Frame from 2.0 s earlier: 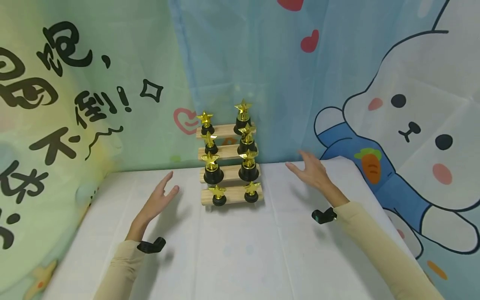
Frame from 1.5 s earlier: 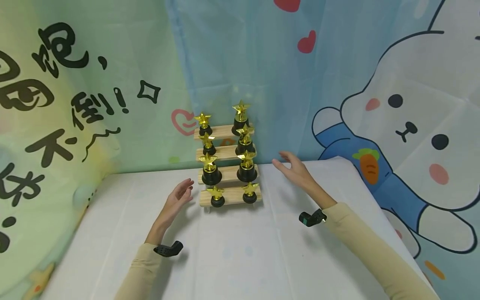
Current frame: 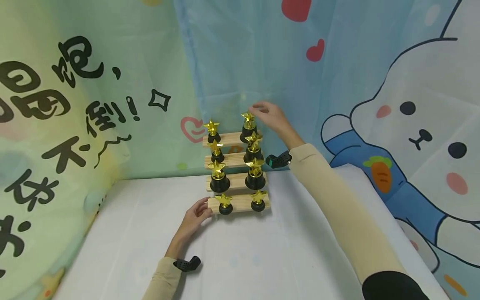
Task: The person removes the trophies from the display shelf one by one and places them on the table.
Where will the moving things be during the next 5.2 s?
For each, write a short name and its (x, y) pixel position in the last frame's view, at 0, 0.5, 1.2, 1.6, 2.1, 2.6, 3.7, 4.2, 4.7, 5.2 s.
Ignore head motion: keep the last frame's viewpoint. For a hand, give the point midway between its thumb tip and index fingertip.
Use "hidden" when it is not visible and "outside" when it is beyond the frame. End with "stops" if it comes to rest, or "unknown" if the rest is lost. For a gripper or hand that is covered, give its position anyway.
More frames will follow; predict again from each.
large gold star trophy: (249, 127) (249, 127) (250, 126) (264, 114) (267, 112) (242, 166) (217, 229) (220, 234) (224, 236) (224, 236)
right hand: (260, 108) (257, 111) (257, 111) (271, 97) (276, 93) (251, 143) (221, 212) (225, 220) (227, 224) (229, 223)

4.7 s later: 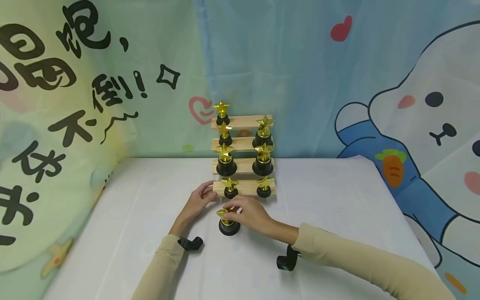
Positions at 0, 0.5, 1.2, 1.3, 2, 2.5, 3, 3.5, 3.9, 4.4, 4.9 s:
small gold star trophy: (222, 113) (222, 113) (222, 113) (222, 113) (222, 113) (222, 113) (221, 115) (229, 99) (230, 99) (246, 132) (251, 167)
right hand: (233, 210) (235, 209) (240, 191) (239, 183) (233, 109) (230, 101) (229, 107) (238, 90) (243, 89) (260, 119) (264, 154)

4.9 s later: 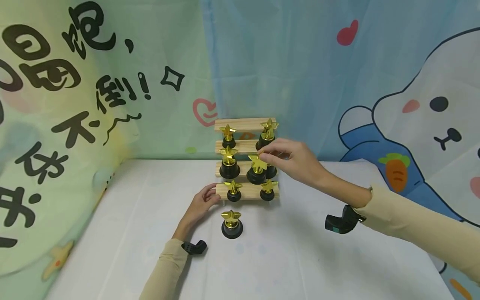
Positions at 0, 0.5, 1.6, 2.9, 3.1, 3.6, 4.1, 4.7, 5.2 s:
small gold star trophy: (257, 170) (262, 193) (265, 225) stops
right hand: (269, 156) (274, 181) (275, 216) (274, 220) (275, 219) (282, 200) (269, 175) (239, 125) (235, 120)

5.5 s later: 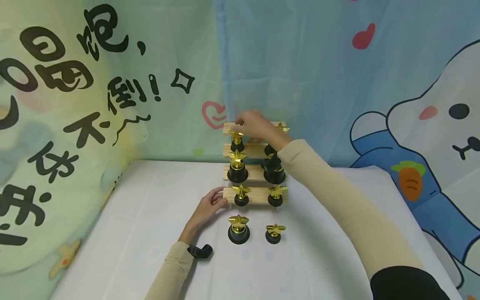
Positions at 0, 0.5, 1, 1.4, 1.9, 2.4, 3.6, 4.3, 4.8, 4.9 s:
small gold star trophy: (237, 141) (237, 141) (237, 142) (237, 140) (242, 136) (257, 150) (302, 206) (306, 232) (307, 237) (307, 236)
right hand: (243, 128) (243, 134) (243, 134) (243, 132) (247, 125) (265, 138) (314, 196) (313, 223) (315, 228) (315, 229)

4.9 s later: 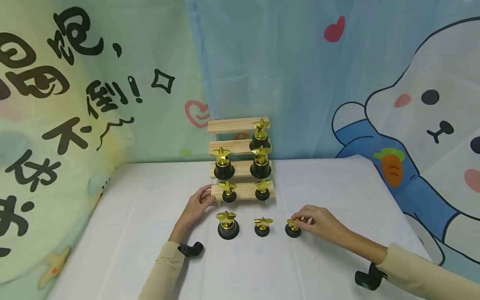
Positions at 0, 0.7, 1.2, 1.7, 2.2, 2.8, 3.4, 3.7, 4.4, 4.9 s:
large gold star trophy: (260, 134) (260, 134) (260, 134) (260, 134) (260, 135) (272, 134) (299, 152) (309, 178) (326, 211) (324, 223)
right hand: (301, 219) (299, 220) (299, 166) (276, 117) (267, 125) (281, 119) (310, 136) (321, 162) (336, 195) (335, 210)

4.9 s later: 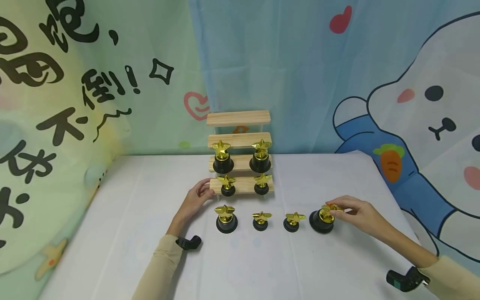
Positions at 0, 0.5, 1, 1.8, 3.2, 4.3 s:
right hand: (334, 206) (334, 208) (337, 203) (327, 163) (265, 131) (228, 147)

